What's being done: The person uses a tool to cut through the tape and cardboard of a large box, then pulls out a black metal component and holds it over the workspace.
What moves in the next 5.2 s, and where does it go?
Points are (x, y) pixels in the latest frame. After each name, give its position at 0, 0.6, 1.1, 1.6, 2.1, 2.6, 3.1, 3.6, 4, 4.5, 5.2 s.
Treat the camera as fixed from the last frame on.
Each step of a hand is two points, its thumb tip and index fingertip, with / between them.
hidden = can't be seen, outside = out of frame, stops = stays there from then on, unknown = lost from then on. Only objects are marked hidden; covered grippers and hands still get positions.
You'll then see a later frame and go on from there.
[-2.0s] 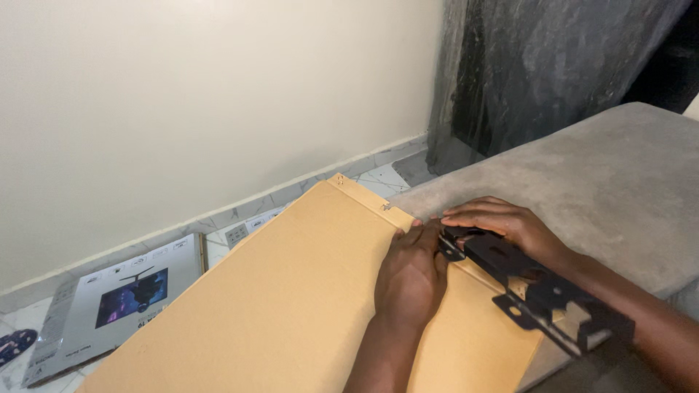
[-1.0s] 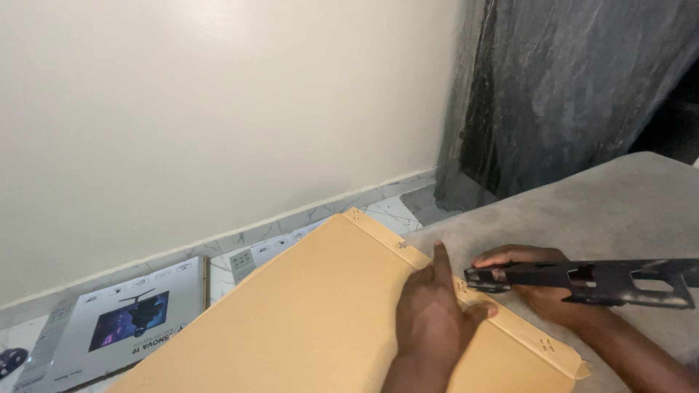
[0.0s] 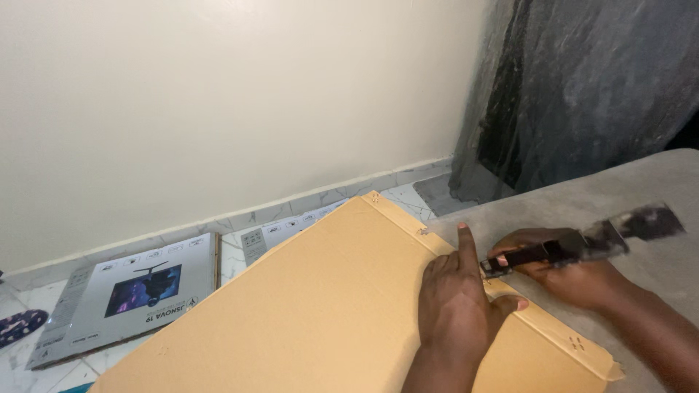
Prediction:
black metal mounting bracket: (573, 247) (576, 273) (566, 223) (599, 237) (575, 213) (563, 196) (560, 194) (558, 193) (540, 188) (518, 186) (517, 201)
left hand: (530, 308)/(455, 229) (513, 292)/(488, 251) (510, 281)/(496, 262) (509, 280)/(502, 256) (500, 272)/(490, 262) (498, 266)/(479, 266) (497, 265)/(480, 264) (498, 263)/(482, 247) (500, 263)/(484, 218) (528, 281)/(486, 233) (497, 266)/(487, 258)
right hand: (500, 264)/(499, 257) (510, 272)/(502, 260) (513, 270)/(523, 268) (519, 269)/(517, 261) (508, 268)/(519, 259) (504, 263)/(509, 262) (503, 261)/(505, 268) (497, 261)/(506, 256) (510, 252)/(501, 220) (506, 250)/(496, 206) (516, 226)/(506, 244)

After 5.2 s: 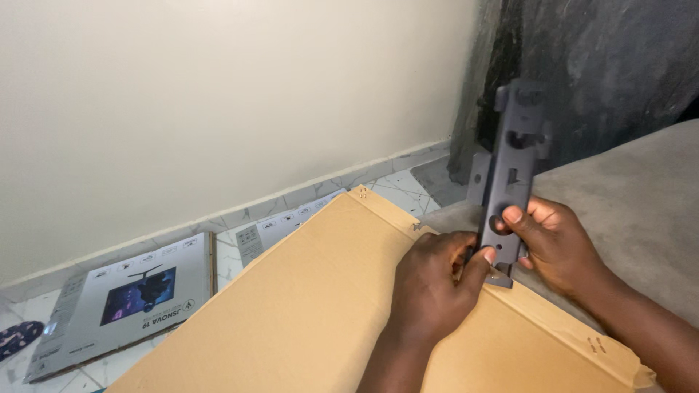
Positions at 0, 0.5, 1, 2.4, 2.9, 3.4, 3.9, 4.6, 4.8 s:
black metal mounting bracket: (509, 183) (507, 178) (519, 178) (512, 194) (517, 190) (523, 189) (511, 194) (521, 193) (523, 194)
left hand: (489, 255)/(478, 246) (474, 242)/(464, 233) (476, 248)/(470, 238) (486, 252)/(465, 246) (490, 289)/(444, 221) (507, 302)/(457, 220) (508, 306)/(451, 212) (499, 303)/(457, 220) (500, 303)/(460, 220)
right hand: (510, 210)/(500, 230) (502, 212)/(489, 225) (505, 221)/(488, 232) (507, 211)/(494, 244) (505, 209)/(489, 236) (481, 240)/(486, 251) (473, 214)/(476, 255) (483, 222)/(484, 253) (486, 222)/(485, 254)

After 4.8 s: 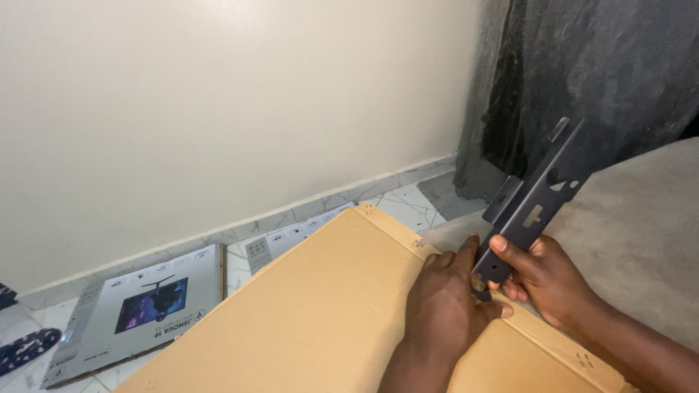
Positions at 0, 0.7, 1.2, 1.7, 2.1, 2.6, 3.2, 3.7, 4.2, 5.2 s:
black metal mounting bracket: (531, 210) (529, 208) (533, 209) (534, 209) (556, 203) (585, 224) (614, 227) (623, 231) (616, 234) (642, 248)
left hand: (510, 318)/(469, 235) (528, 328)/(464, 234) (524, 329)/(486, 268) (524, 332)/(485, 286) (531, 330)/(459, 232) (511, 313)/(445, 228) (513, 325)/(516, 259) (574, 354)/(502, 251) (573, 350)/(517, 272) (580, 352)/(524, 290)
right hand: (494, 237)/(494, 268) (488, 240)/(492, 270) (496, 238)/(499, 272) (495, 239)/(502, 270) (532, 202)/(523, 235) (562, 238)/(565, 269) (569, 248)/(562, 279) (578, 244)/(577, 280) (577, 249)/(568, 288) (605, 255)/(584, 272)

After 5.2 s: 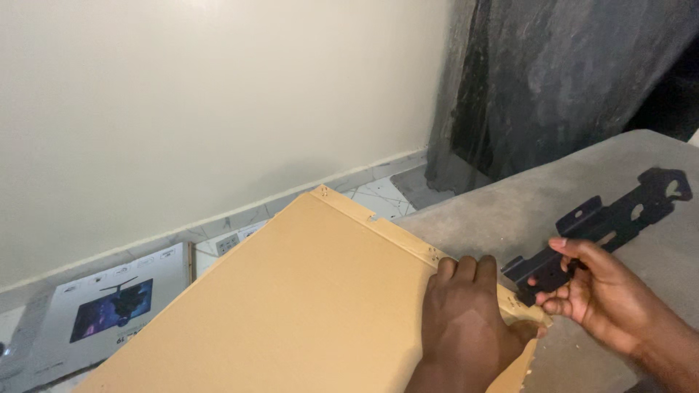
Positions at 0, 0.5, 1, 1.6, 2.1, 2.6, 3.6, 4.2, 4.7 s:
black metal mounting bracket: (595, 235) (601, 238) (591, 219) (587, 212) (546, 221) (577, 221) (604, 250) (630, 254) (633, 250)
left hand: (540, 334)/(490, 277) (539, 333)/(492, 291) (548, 330)/(488, 242) (569, 323)/(500, 294) (530, 317)/(491, 302) (512, 288)/(487, 267) (500, 299)/(497, 284) (494, 306)/(504, 291) (495, 305)/(509, 284)
right hand: (563, 242)/(545, 259) (576, 247)/(555, 264) (570, 249)/(561, 266) (553, 295)/(539, 271) (568, 264)/(535, 220) (555, 233)/(544, 229) (526, 282)/(518, 271) (533, 286)/(523, 278) (542, 276)/(528, 272)

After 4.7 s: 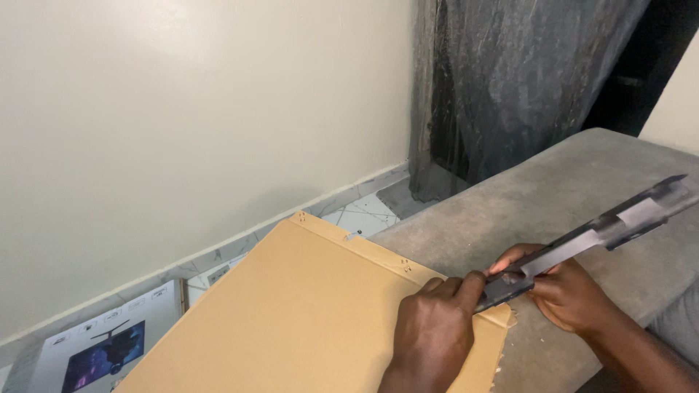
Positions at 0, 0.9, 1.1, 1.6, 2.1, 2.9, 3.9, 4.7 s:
black metal mounting bracket: (579, 245) (587, 296) (583, 276) (581, 265) (584, 291) (590, 321) (577, 290) (574, 276)
left hand: (462, 305)/(473, 285) (467, 338)/(472, 290) (471, 310)/(466, 297) (459, 302)/(467, 295) (461, 302)/(470, 294) (468, 309)/(470, 307) (459, 291)/(463, 291) (457, 289)/(461, 289)
right hand: (507, 276)/(495, 273) (502, 302)/(502, 293) (508, 305)/(497, 286) (502, 291)/(497, 281) (506, 301)/(493, 278) (502, 314)/(487, 289) (500, 302)/(488, 282) (499, 294)/(486, 276)

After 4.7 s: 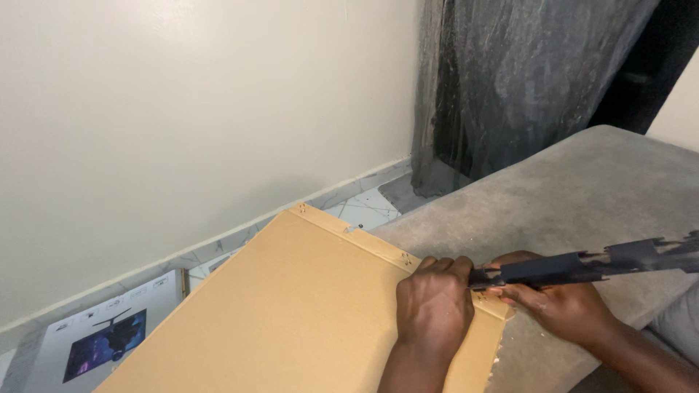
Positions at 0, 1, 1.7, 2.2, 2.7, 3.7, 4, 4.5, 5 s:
black metal mounting bracket: (577, 266) (579, 272) (574, 261) (575, 261) (575, 266) (586, 284) (585, 323) (581, 307) (584, 270)
left hand: (460, 278)/(464, 277) (469, 284)/(468, 274) (467, 286)/(467, 279) (464, 286)/(464, 275) (469, 291)/(467, 280) (477, 290)/(472, 281) (466, 285)/(470, 284) (460, 277)/(463, 271) (469, 289)/(470, 281)
right hand: (502, 283)/(489, 266) (501, 284)/(494, 265) (496, 284)/(495, 269) (504, 277)/(495, 266) (501, 284)/(500, 271) (504, 290)/(501, 273) (504, 305)/(500, 279) (499, 287)/(488, 264) (514, 285)/(504, 272)

